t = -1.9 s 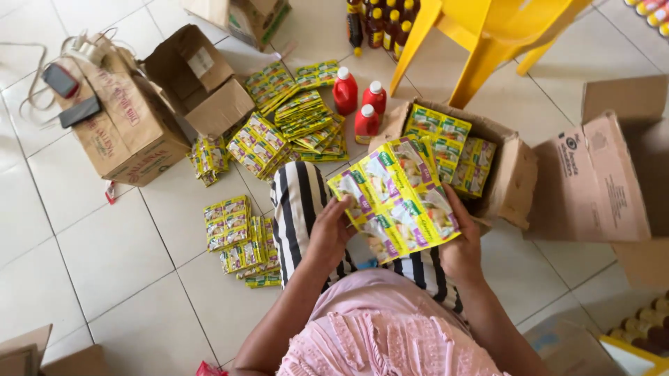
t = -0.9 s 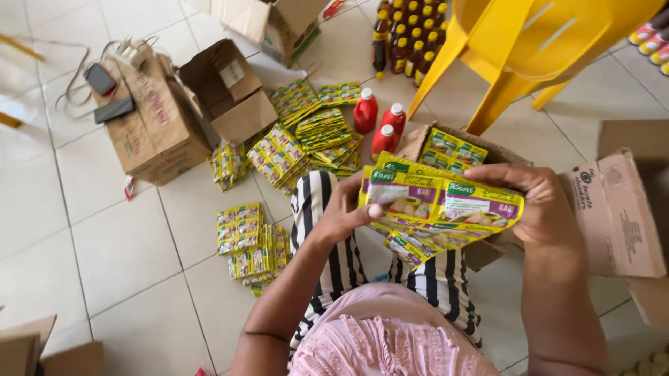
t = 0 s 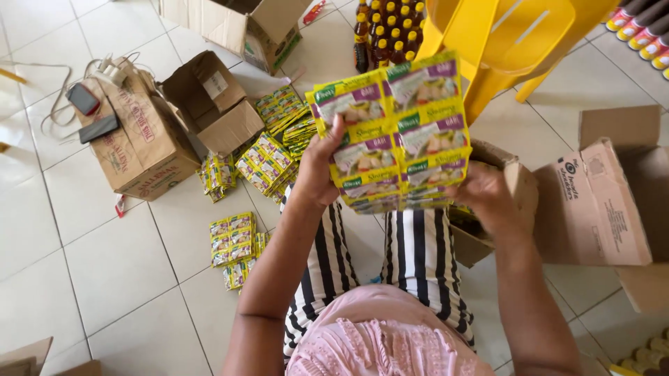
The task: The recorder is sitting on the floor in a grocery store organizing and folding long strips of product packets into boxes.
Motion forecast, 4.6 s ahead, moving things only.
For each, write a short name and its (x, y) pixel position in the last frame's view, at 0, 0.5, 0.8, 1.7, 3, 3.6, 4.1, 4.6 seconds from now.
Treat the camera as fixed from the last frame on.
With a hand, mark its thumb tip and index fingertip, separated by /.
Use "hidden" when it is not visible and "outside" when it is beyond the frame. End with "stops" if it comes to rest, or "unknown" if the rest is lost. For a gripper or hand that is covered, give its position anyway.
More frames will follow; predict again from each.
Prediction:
yellow Knorr Sinigang Gabi packet strip: (395, 134) (400, 149) (394, 149) (400, 174) (422, 198) (421, 211) (463, 229) (493, 183)
left hand: (336, 119)/(361, 117) (347, 137)/(362, 134) (342, 140)/(357, 135) (361, 179)/(377, 171) (339, 197)/(392, 185) (375, 209)/(395, 200) (405, 206)/(415, 206) (389, 204)/(400, 207)
right hand: (449, 191)/(442, 172) (456, 200)/(464, 185) (456, 198)/(467, 194) (445, 159)/(448, 156) (466, 158)/(470, 157) (490, 191)/(446, 186) (487, 254)/(479, 246) (486, 201)/(486, 196)

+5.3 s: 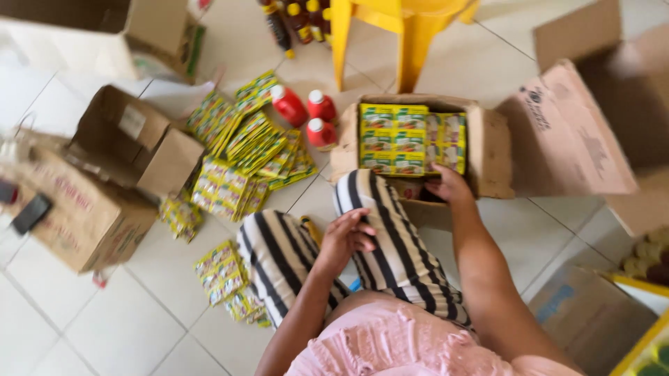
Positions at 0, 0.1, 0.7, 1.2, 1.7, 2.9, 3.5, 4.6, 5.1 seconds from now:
yellow Knorr Sinigang Gabi packet strip: (219, 272) (219, 272) (219, 272) (219, 272) (227, 274) (171, 252) (316, 270) (392, 243) (300, 249)
left hand: (352, 214)/(366, 211) (357, 214)/(371, 210) (253, 221)/(262, 220) (257, 278)/(262, 273) (252, 280)/(258, 279) (211, 293)/(195, 297) (318, 287)/(301, 287) (302, 259)/(290, 251) (262, 208)/(312, 167)
right hand: (432, 163)/(432, 165) (430, 175)/(442, 177) (279, 191)/(278, 181) (258, 289)/(255, 281) (251, 291)/(252, 286) (242, 186)/(241, 185) (358, 187)/(352, 184) (463, 166)/(434, 58) (297, 245)/(250, 190)

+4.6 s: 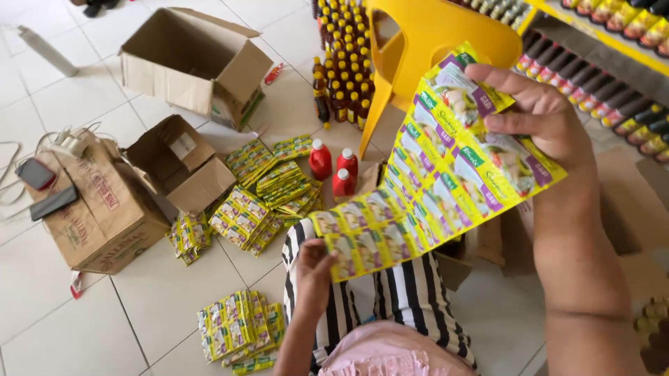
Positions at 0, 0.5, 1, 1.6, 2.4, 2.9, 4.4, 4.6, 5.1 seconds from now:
yellow Knorr Sinigang Gabi packet strip: (439, 183) (364, 198) (354, 222) (375, 185) (395, 182) (413, 148) (392, 227) (403, 214) (383, 251)
left hand: (328, 255)/(318, 247) (318, 191)/(355, 176) (333, 203)/(357, 190) (336, 207)/(294, 177) (343, 221)/(317, 204) (371, 241)/(372, 227) (337, 179)/(333, 177) (343, 227)/(335, 223) (316, 192)/(312, 191)
right hand: (488, 130)/(475, 77) (365, 191)/(339, 150) (369, 204)/(362, 172) (421, 167)/(414, 150) (442, 118)/(436, 111) (468, 72)/(469, 58) (465, 198)/(424, 181) (468, 168)/(426, 168) (440, 217)/(421, 201)

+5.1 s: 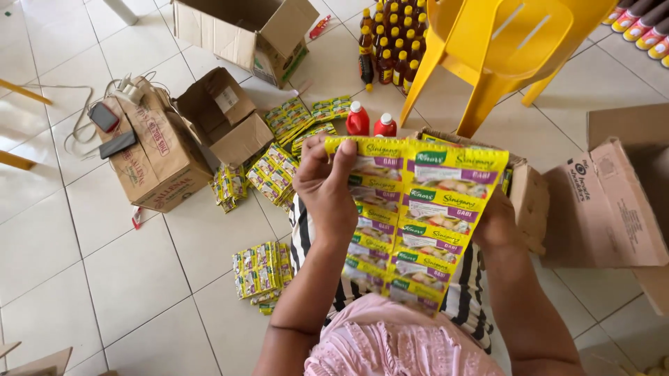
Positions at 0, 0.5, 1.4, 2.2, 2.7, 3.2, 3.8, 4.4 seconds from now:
yellow Knorr Sinigang Gabi packet strip: (413, 214) (423, 194) (419, 190) (435, 168) (480, 112) (466, 145) (466, 158) (460, 154)
left hand: (349, 145)/(346, 144) (367, 138)/(365, 139) (351, 140)/(357, 147) (376, 162)/(381, 162) (395, 191)/(397, 181) (404, 203)/(404, 195) (398, 205)/(396, 197) (415, 255)/(437, 228)
right hand: (483, 188)/(465, 170) (499, 187)/(462, 170) (479, 192)/(454, 194) (492, 134)/(483, 119) (576, 55)/(555, 44) (555, 77)/(539, 69) (550, 102)/(521, 90) (541, 66)/(521, 47)

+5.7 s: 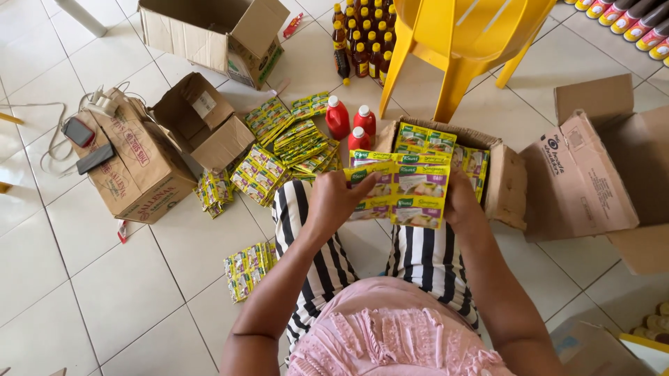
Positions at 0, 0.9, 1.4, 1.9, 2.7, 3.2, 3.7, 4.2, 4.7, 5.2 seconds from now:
yellow Knorr Sinigang Gabi packet strip: (399, 189) (390, 200) (409, 210) (487, 174) (467, 175) (470, 168) (476, 149) (471, 150) (481, 166) (481, 166)
left hand: (376, 179)/(358, 193) (359, 186)/(367, 190) (374, 185)/(381, 185) (395, 185)/(400, 188) (390, 187)/(394, 190) (390, 188)/(396, 192) (391, 184)/(397, 188) (382, 187)/(389, 189) (382, 181)/(395, 183) (274, 193)/(283, 188)
right hand: (444, 165)/(429, 162) (432, 181)/(414, 180) (441, 209)/(433, 196) (520, 190)/(518, 180) (474, 196)/(471, 191) (465, 177)/(458, 173) (454, 167)/(464, 150) (450, 153)/(459, 141) (450, 151)/(456, 141) (292, 145)/(292, 144)

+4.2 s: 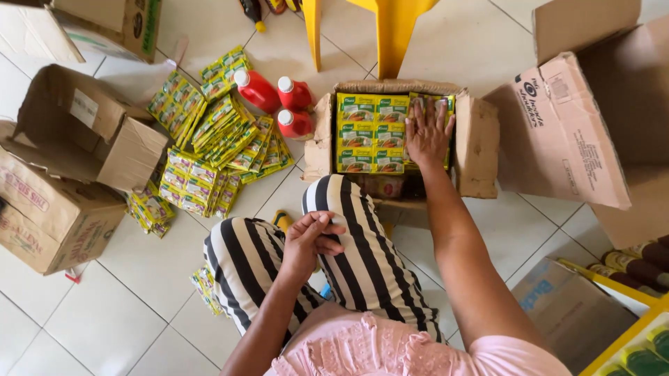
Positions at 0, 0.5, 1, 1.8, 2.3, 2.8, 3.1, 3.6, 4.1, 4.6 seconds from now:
yellow Knorr Sinigang Gabi packet strip: (432, 120) (453, 135) stops
yellow Knorr Sinigang Gabi packet strip: (207, 289) (207, 289) (207, 289) (231, 267) (225, 269) (224, 266) (225, 267) (213, 274) (144, 298) (252, 305)
left hand: (321, 218)/(331, 216) (318, 212)/(337, 203) (204, 231)/(215, 219) (252, 270)/(258, 274) (240, 272)/(249, 270) (248, 269)/(251, 270) (241, 267)/(248, 263) (214, 270)/(215, 266) (233, 285)/(210, 275) (231, 315)/(216, 290)
right hand: (408, 120)/(418, 99) (408, 116)/(414, 102) (190, 198)/(192, 190) (221, 285)/(218, 278) (231, 286)/(231, 276) (226, 288)/(226, 275) (230, 288)/(231, 276) (234, 279)/(237, 264) (175, 286)/(162, 236) (275, 254)/(251, 220)

